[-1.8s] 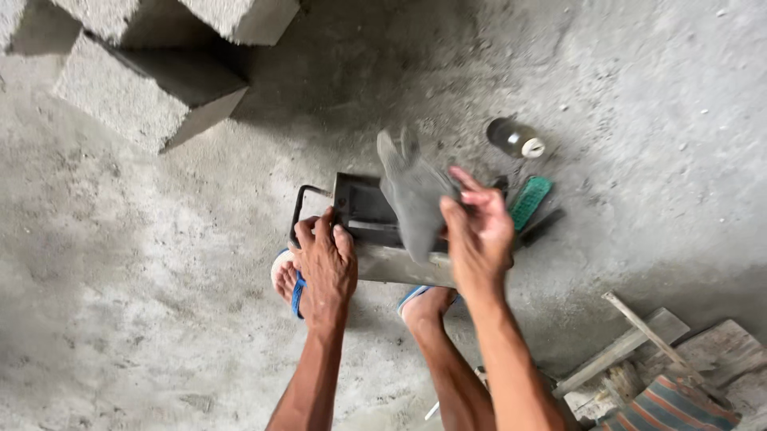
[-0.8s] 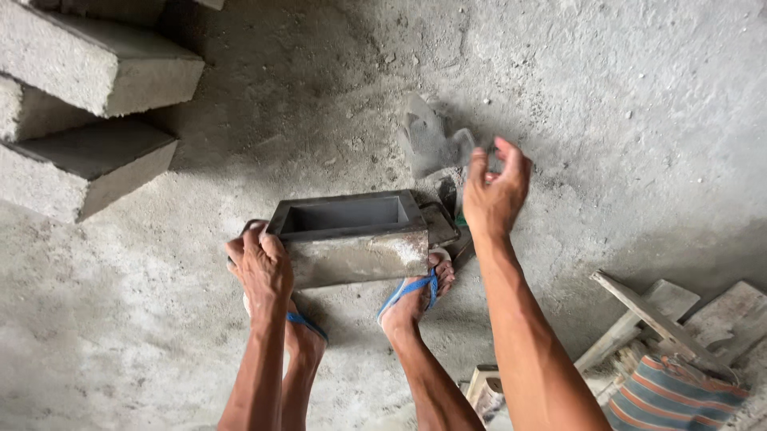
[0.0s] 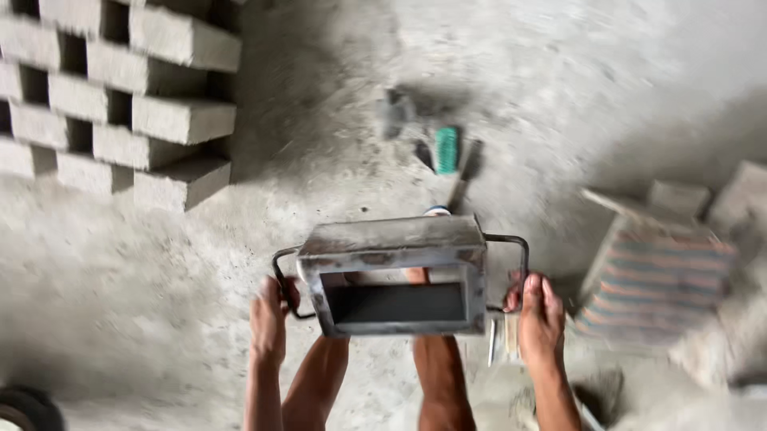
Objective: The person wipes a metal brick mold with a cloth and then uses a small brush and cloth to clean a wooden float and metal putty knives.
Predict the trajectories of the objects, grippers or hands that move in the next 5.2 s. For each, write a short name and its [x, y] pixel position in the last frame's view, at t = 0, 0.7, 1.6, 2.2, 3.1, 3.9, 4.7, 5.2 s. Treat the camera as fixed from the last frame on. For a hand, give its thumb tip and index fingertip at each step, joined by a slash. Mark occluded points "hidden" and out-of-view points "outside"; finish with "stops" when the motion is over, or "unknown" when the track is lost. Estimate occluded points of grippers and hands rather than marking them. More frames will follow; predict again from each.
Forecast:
metal brick mold: [394, 278] outside outside outside outside outside outside outside
left hand: [271, 282]/[301, 288] [718, 238]/[660, 292] outside outside/[744, 290] outside outside outside outside/[766, 331]
right hand: [534, 283]/[516, 294] outside outside outside [753, 377]/[719, 358] outside outside outside

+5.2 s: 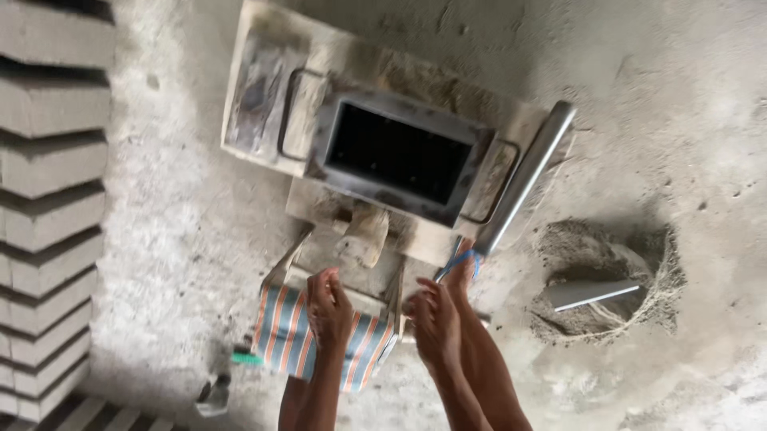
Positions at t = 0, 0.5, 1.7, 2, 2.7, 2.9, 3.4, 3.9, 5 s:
stool with striped cushion: [321, 338] [321, 338] [326, 325] [330, 323] [326, 335] stops
wooden float: [429, 331] [429, 331] [429, 331] [429, 331] [429, 331] [429, 331] [395, 387] outside [287, 390]
green scrub brush: [246, 358] [246, 358] [246, 358] [246, 358] [246, 358] [246, 358] [246, 358] [246, 358] outside
left hand: [334, 283]/[336, 276] [261, 357]/[272, 346] [285, 324]/[261, 300] [287, 323]/[262, 300] [410, 403]/[410, 383] [419, 367]/[425, 346] [394, 402]/[386, 380] outside [283, 392]/[277, 385]
right hand: [423, 303]/[416, 288] [349, 347]/[353, 330] [386, 355]/[400, 340] [395, 354]/[406, 337] outside [453, 413]/[449, 395] outside/[413, 415] outside outside

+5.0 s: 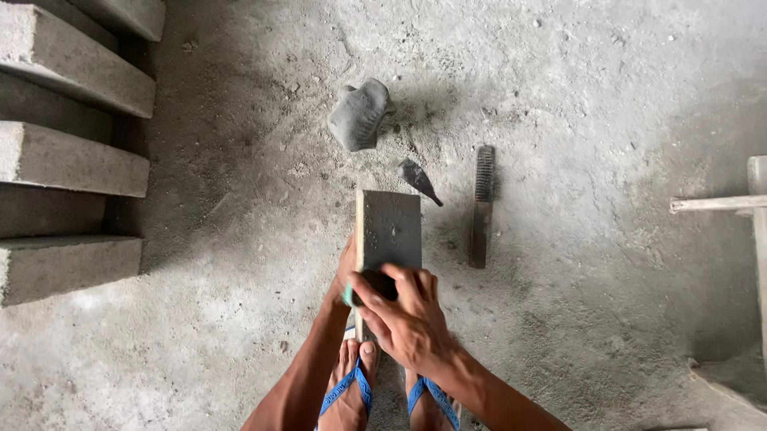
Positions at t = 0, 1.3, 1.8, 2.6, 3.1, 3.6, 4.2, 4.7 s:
wooden float: [388, 254] [314, 205] [332, 232] [370, 264] [373, 250] [359, 236] [343, 214] [349, 221]
green scrub brush: [366, 289] [352, 206] [372, 266] [376, 225] [364, 198] [360, 285] [374, 232] [367, 247]
left hand: [380, 249]/[379, 231] [269, 196]/[277, 174] [302, 207]/[329, 187] [333, 206]/[350, 196] [336, 227]/[348, 209] [343, 211]/[351, 199] [325, 186]/[320, 192] [342, 199]/[323, 200]
right hand: [369, 309]/[359, 278] [362, 223]/[358, 192] [379, 265]/[373, 232] [381, 251]/[376, 220] [370, 225]/[373, 211] [358, 302]/[349, 278] [375, 252]/[371, 219] [365, 258]/[362, 229]

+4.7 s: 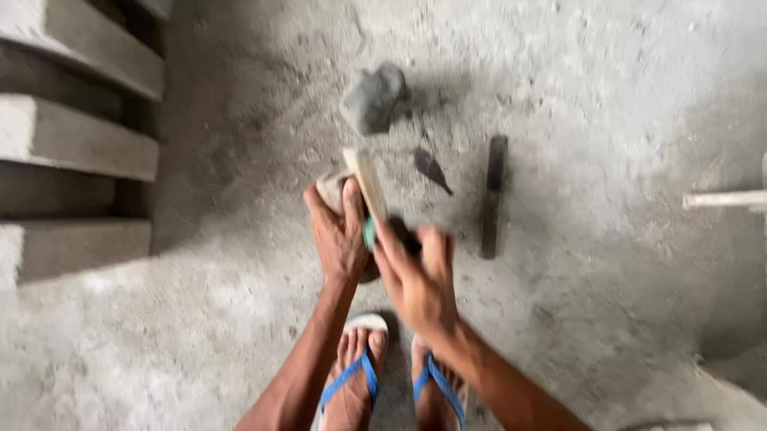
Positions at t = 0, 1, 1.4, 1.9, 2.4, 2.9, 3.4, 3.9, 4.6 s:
gray cloth glove: [373, 99] [373, 99] [373, 99] [373, 99] [373, 99] [373, 99] [374, 92] [358, 219] [395, 263]
wooden float: [360, 210] [384, 243] [390, 235] [358, 161] [347, 191] [325, 186] [325, 179] [349, 228] [411, 260]
green scrub brush: [383, 235] [451, 172] [426, 196] [395, 259] [430, 246] [450, 251] stops
left hand: [354, 187]/[333, 187] [348, 218]/[360, 194] [368, 195]/[394, 174] [306, 163]/[315, 130] [303, 178]/[318, 168] [268, 163]/[292, 142] [270, 152]/[286, 137] [319, 193]/[316, 172] [391, 237]/[399, 215]
right hand: [377, 246]/[376, 217] [457, 164]/[440, 150] [440, 190]/[418, 190] [413, 229]/[388, 232] [429, 255]/[425, 242] [405, 131]/[425, 95] [395, 100]/[406, 102] [343, 266]/[356, 251] [379, 225]/[389, 236]

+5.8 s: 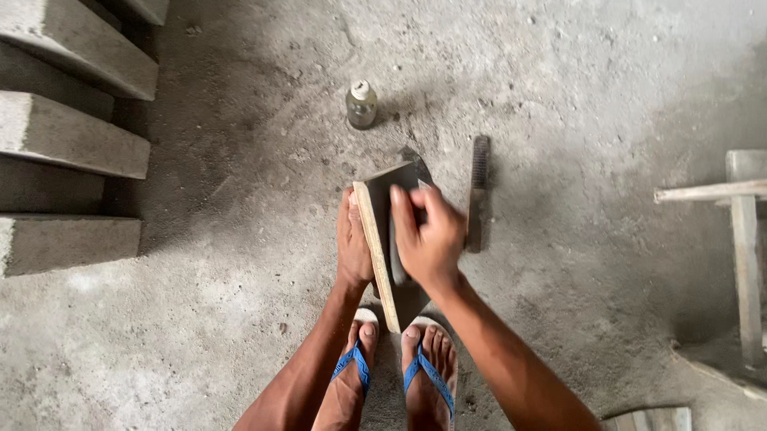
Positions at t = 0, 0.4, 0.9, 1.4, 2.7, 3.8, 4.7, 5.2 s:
gray cloth glove: [403, 245] [413, 243] [441, 208] [432, 218] [388, 312] [397, 284] [442, 198] [331, 83]
wooden float: [389, 245] [366, 208] [410, 266] [388, 253] [394, 225] [392, 219] [364, 245] [331, 234]
left hand: [352, 206]/[372, 192] [304, 202]/[334, 174] [364, 212]/[369, 194] [359, 220]/[359, 195] [358, 217]/[357, 200] [368, 224]/[347, 191] [316, 212]/[340, 208] [282, 202]/[303, 218]
right hand: [396, 213]/[400, 231] [420, 207]/[425, 225] [452, 158]/[455, 187] [437, 173]/[447, 198] [377, 255]/[388, 279] [372, 245]/[384, 271] [437, 133]/[458, 157] [369, 36]/[379, 60]

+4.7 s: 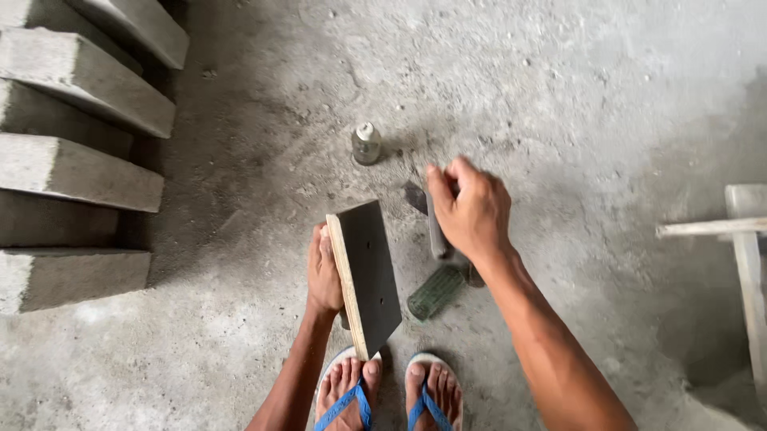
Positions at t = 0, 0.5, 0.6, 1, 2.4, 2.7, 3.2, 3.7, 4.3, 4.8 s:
gray cloth glove: [440, 233] [334, 126] [347, 118] [368, 136] [360, 137] [360, 137] [360, 137] [360, 137] [360, 137] hidden
wooden float: [363, 278] [331, 267] [330, 269] [341, 261] [434, 242] [440, 243] [433, 240] [482, 201] outside [761, 105]
left hand: [316, 245]/[340, 241] [283, 236]/[304, 251] [284, 235]/[305, 247] [300, 232]/[306, 228] [444, 229]/[410, 211] [455, 235]/[421, 204] [446, 239]/[412, 203] [466, 174]/[470, 184] [766, 219]/[693, 143] [728, 137]/[719, 101]
right hand: [433, 174]/[454, 196] [369, 87]/[378, 106] [382, 116]/[397, 134] [375, 150]/[386, 160] [450, 260]/[453, 246] [457, 266]/[471, 239] [449, 264]/[463, 240] [494, 233]/[501, 216] outside outside/[755, 140]

